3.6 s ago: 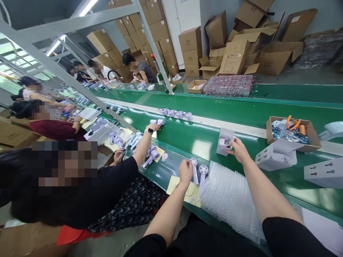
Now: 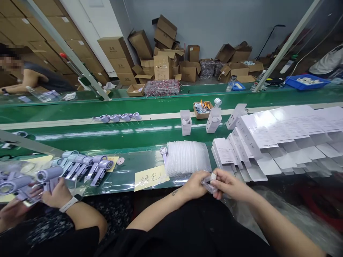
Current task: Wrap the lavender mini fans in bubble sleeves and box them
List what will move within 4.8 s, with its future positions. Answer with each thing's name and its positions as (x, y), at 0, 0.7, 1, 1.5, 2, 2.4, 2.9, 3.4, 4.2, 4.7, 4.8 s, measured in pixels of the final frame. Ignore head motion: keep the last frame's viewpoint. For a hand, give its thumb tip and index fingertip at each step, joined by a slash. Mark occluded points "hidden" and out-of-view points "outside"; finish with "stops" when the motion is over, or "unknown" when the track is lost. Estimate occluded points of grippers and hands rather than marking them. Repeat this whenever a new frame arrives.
lavender mini fan: (210, 183) (169, 162) (155, 147) (163, 120) (164, 120) (170, 121) hidden hidden hidden hidden hidden
clear bubble sleeve: (210, 185) (160, 160) (144, 144) (159, 115) (161, 114) (169, 114) hidden hidden hidden hidden hidden
white product box: (219, 153) (204, 134) (175, 121) (167, 129) (169, 129) (174, 124) (168, 123) (174, 123) stops
lavender mini fan: (164, 153) (164, 153) (164, 153) (164, 153) (164, 153) (164, 153) (164, 153) (163, 154) (218, 178) (221, 181) (221, 177)
left hand: (211, 189)/(212, 179) (151, 158)/(153, 159) (135, 145)/(139, 146) (157, 116)/(156, 115) (158, 113)/(157, 115) (173, 116)/(172, 113) (157, 132)/(158, 132) (169, 159)/(165, 160) (206, 170)/(204, 171) (208, 166)/(207, 168) (207, 166)/(207, 167)
right hand: (217, 183)/(215, 183) (212, 136)/(207, 132) (178, 121)/(172, 115) (169, 129)/(167, 120) (171, 129)/(170, 121) (172, 129)/(171, 122) (172, 127)/(170, 119) (174, 140)/(175, 139) (217, 173)/(216, 171) (222, 176)/(219, 174) (221, 172)/(219, 171)

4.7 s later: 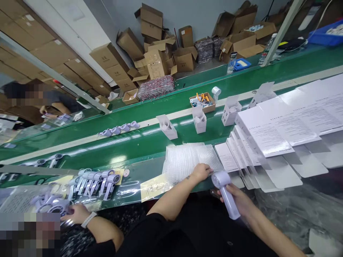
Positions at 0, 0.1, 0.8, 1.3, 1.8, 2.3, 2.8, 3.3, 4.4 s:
lavender mini fan: (225, 191) (225, 186) (225, 194) (223, 204) (224, 207) (231, 210) (228, 216) (207, 200) (134, 162)
clear bubble sleeve: (209, 158) (208, 158) (213, 162) (206, 167) (215, 169) (206, 182) (225, 202) (210, 198) (136, 161)
white product box: hidden hidden hidden hidden hidden hidden hidden (212, 173) (165, 135)
left hand: (211, 171)/(210, 172) (210, 171)/(210, 171) (207, 181)/(209, 182) (207, 199)/(209, 202) (207, 191)/(208, 193) (215, 198)/(222, 190) (214, 204)/(219, 195) (207, 211)/(209, 194) (118, 170)/(121, 169)
right hand: (224, 186)/(223, 182) (223, 181)/(222, 178) (220, 186)/(222, 181) (217, 195)/(218, 188) (218, 196)/(222, 196) (224, 195)/(228, 199) (219, 205)/(224, 207) (209, 202)/(207, 197) (165, 136)/(159, 132)

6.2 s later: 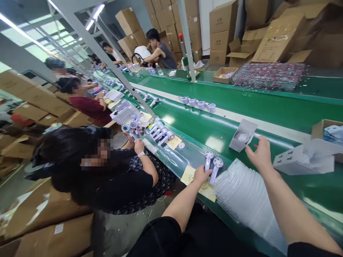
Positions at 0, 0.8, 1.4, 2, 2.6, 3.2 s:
lavender mini fan: (208, 161) outside outside outside outside outside
clear bubble sleeve: hidden (288, 225) (320, 253) outside outside outside
left hand: (210, 170)/(205, 169) (275, 249)/(277, 247) (300, 254)/(296, 251) outside outside outside

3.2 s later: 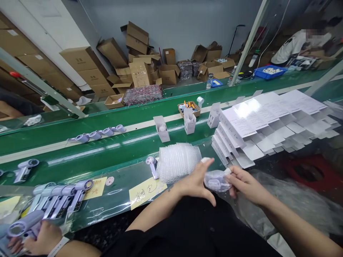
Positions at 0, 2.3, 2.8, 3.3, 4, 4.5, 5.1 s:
lavender mini fan: (217, 181) (149, 129) (151, 131) hidden hidden hidden hidden
clear bubble sleeve: (217, 181) (149, 128) (151, 130) hidden hidden hidden hidden
lavender mini fan: (152, 166) (152, 166) (152, 166) (152, 166) (143, 167) (143, 163) (188, 153)
left hand: (218, 195)/(215, 166) (151, 132)/(152, 129) (154, 137)/(155, 132) (146, 137)/(146, 137) (86, 192)/(81, 193) (130, 176)/(129, 174) (176, 165)/(169, 161)
right hand: (226, 177)/(227, 182) (153, 140)/(152, 130) (154, 139)/(152, 129) (155, 137)/(156, 125) (167, 162)/(168, 162) (191, 176)/(193, 176) (186, 151)/(184, 154)

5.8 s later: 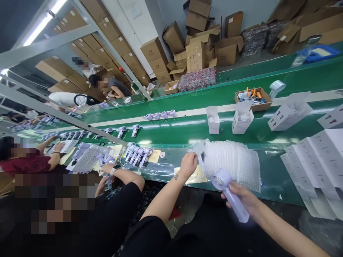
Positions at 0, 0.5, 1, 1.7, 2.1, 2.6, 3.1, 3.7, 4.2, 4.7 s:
lavender mini fan: (229, 193) (223, 199) (252, 218) (276, 224) (279, 226) (276, 224) (287, 236) outside (324, 225) (253, 187)
clear bubble sleeve: (197, 151) (209, 183) (230, 181) (244, 172) (252, 179) (268, 190) (257, 191) outside (330, 230) (251, 184)
left hand: (196, 157)/(197, 157) (210, 177)/(209, 179) (222, 186)/(225, 186) (234, 198)/(243, 197) (243, 200)/(245, 198) (242, 182)/(244, 181) (269, 218)/(275, 221) (293, 235)/(293, 231) (317, 252)/(317, 198) (232, 158)/(228, 159)
right hand: (228, 187)/(223, 183) (224, 196)/(216, 183) (253, 215)/(239, 188) (264, 206)/(258, 192) (271, 209)/(273, 207) (273, 212)/(276, 207) (278, 215)/(279, 215) outside outside outside

